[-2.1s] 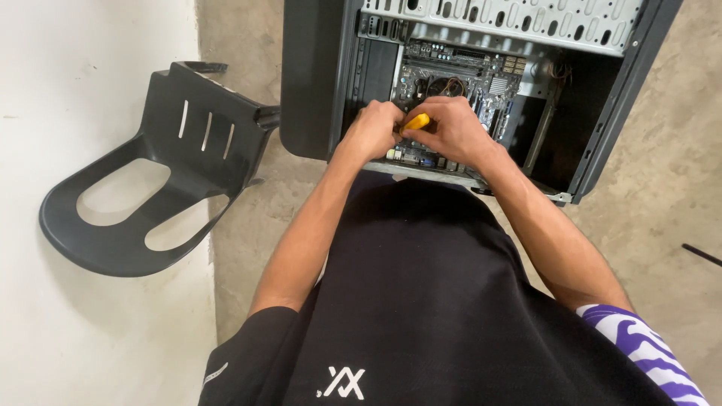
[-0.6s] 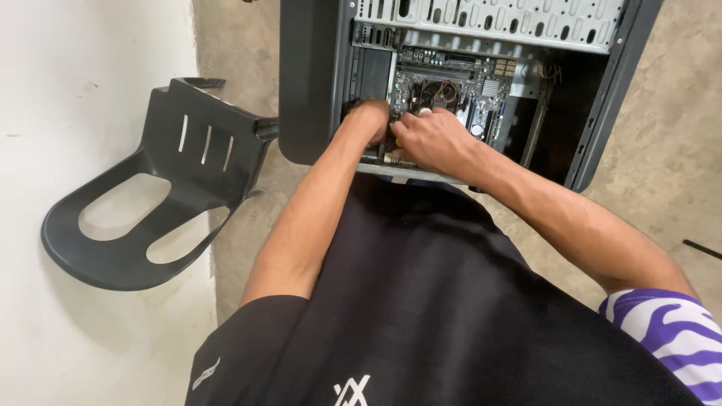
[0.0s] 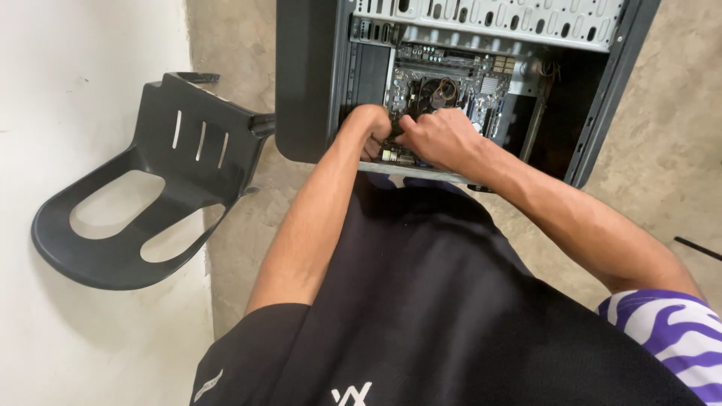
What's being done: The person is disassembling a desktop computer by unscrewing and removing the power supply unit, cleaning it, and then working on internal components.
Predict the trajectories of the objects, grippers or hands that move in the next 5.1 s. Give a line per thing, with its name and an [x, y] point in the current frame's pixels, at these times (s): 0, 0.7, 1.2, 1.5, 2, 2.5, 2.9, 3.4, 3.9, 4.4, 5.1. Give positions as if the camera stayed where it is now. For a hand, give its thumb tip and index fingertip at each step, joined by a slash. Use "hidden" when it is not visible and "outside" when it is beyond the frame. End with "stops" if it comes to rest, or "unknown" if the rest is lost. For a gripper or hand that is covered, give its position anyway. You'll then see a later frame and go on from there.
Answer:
yellow-handled screwdriver: [397, 140] [395, 135] [399, 129] [401, 132] [405, 137] [410, 139] [417, 137] [418, 134] [410, 136] [407, 138] hidden
left hand: [386, 140]/[379, 152] [378, 135]/[381, 143] [380, 137]/[383, 141] [380, 135]/[378, 142] [384, 128]/[381, 139] [381, 137]/[378, 142] [380, 136]/[379, 143] [383, 131]/[377, 116] [380, 127]/[377, 119] [381, 126]/[381, 123] [376, 133]/[378, 131]
right hand: [401, 140]/[412, 126] [393, 139]/[406, 128] [400, 139]/[395, 124] [401, 131]/[397, 117] [406, 134]/[404, 125] [412, 138]/[418, 131] [420, 139]/[424, 130] [419, 138]/[424, 129] [409, 136]/[418, 131] [408, 136]/[417, 134] [401, 131]/[399, 136]

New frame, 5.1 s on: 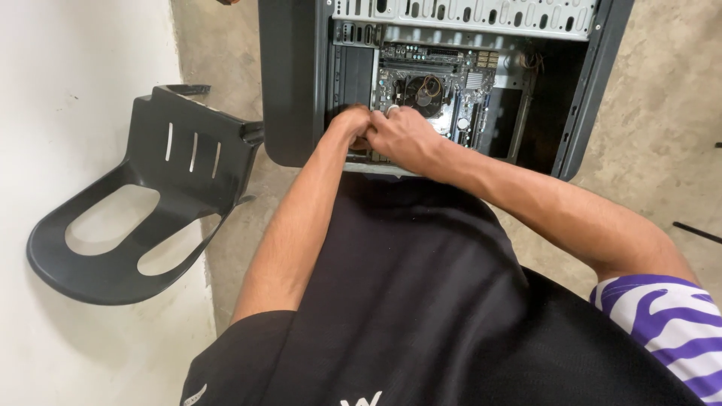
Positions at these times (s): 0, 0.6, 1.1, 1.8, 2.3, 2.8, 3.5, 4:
left hand: [365, 135]/[368, 133] [370, 135]/[371, 134] [369, 133]/[369, 134] [370, 136]/[365, 131] [370, 141]/[362, 132] [369, 147]/[359, 133] [375, 133]/[372, 119] [376, 139]/[378, 128]
right hand: [388, 131]/[387, 136] [384, 128]/[381, 128] [390, 133]/[391, 133] [377, 133]/[377, 123] [373, 131]/[369, 130] [386, 126]/[376, 125] [379, 128]/[372, 120] [390, 137]/[380, 118]

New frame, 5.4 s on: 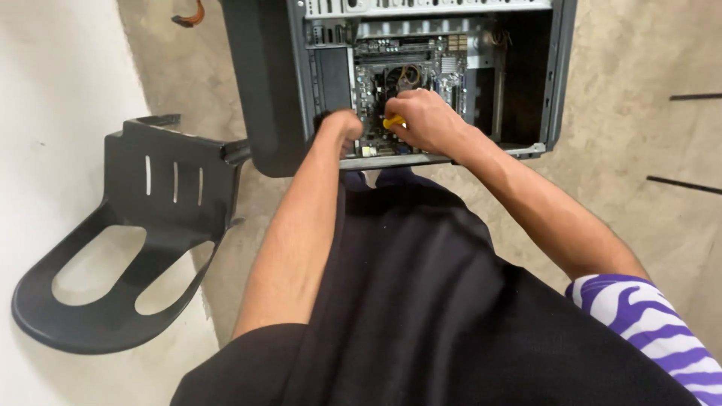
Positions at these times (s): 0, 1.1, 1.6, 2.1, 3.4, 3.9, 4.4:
yellow-handled screwdriver: [390, 123] [382, 125] [383, 127] [383, 125] [379, 121] [490, 95] [485, 134]
left hand: [353, 135]/[355, 141] [357, 127]/[359, 136] [361, 129]/[363, 133] [363, 130]/[364, 135] [356, 124]/[360, 125] [356, 124]/[358, 119] [374, 102]/[356, 97]
right hand: [392, 131]/[392, 121] [384, 131]/[383, 124] [386, 131]/[384, 125] [387, 130]/[384, 124] [380, 125]/[383, 114] [491, 93]/[496, 91] [490, 139]/[492, 131]

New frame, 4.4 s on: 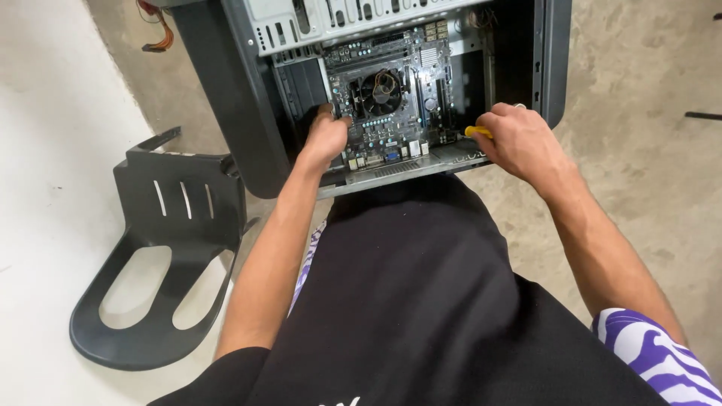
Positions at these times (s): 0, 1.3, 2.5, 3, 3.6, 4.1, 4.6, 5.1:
yellow-handled screwdriver: [473, 132] [463, 125] [467, 134] [455, 136] [454, 135] [455, 135] [447, 139] [441, 136]
left hand: [349, 118]/[332, 110] [337, 135]/[343, 142] [342, 123]/[345, 139] [342, 133]/[350, 146] [347, 128]/[352, 133] [347, 125]/[349, 128] [370, 122]/[375, 119] [444, 145]/[449, 142]
right hand: [479, 137]/[481, 127] [471, 131]/[472, 120] [474, 140]/[473, 130] [461, 141]/[458, 132] [461, 140]/[458, 130] [461, 138]/[459, 129] [445, 142]/[458, 137] [442, 143]/[457, 140]

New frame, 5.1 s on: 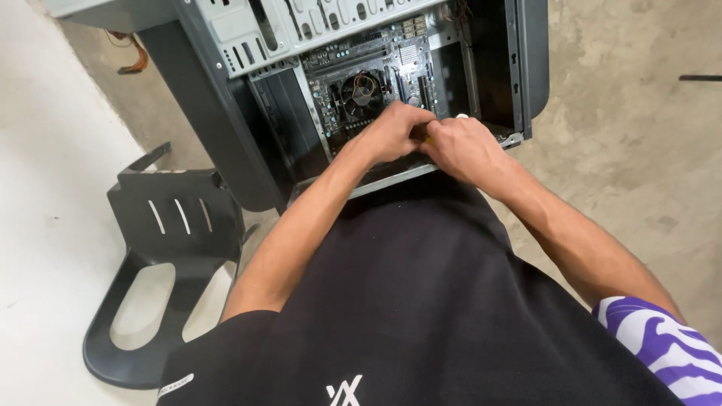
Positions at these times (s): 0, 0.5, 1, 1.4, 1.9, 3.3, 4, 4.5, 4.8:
yellow-handled screwdriver: [423, 134] [426, 129] [430, 124] [437, 124] [437, 124] [432, 141] stops
right hand: [425, 142]/[440, 137] [430, 131]/[440, 124] [432, 128]/[445, 122] [437, 126]/[454, 129] [439, 123]/[450, 126] [429, 137]/[439, 136] [437, 137]/[437, 125] [436, 132]/[436, 130] [420, 135]/[448, 135]

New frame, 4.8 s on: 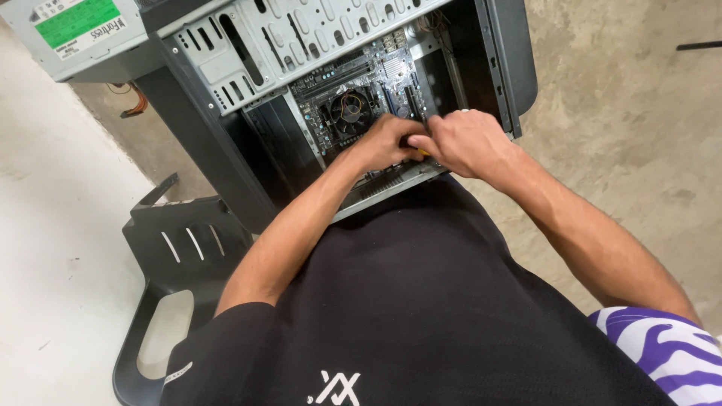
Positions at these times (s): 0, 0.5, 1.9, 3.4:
yellow-handled screwdriver: [422, 151] [421, 145] [416, 139] [341, 133]
left hand: [422, 154]/[429, 147] [426, 156]/[424, 142] [426, 152]/[425, 140] [359, 157]/[357, 149]
right hand: [411, 145]/[439, 142] [418, 140]/[446, 137] [410, 138]/[429, 127] [416, 149]/[418, 145]

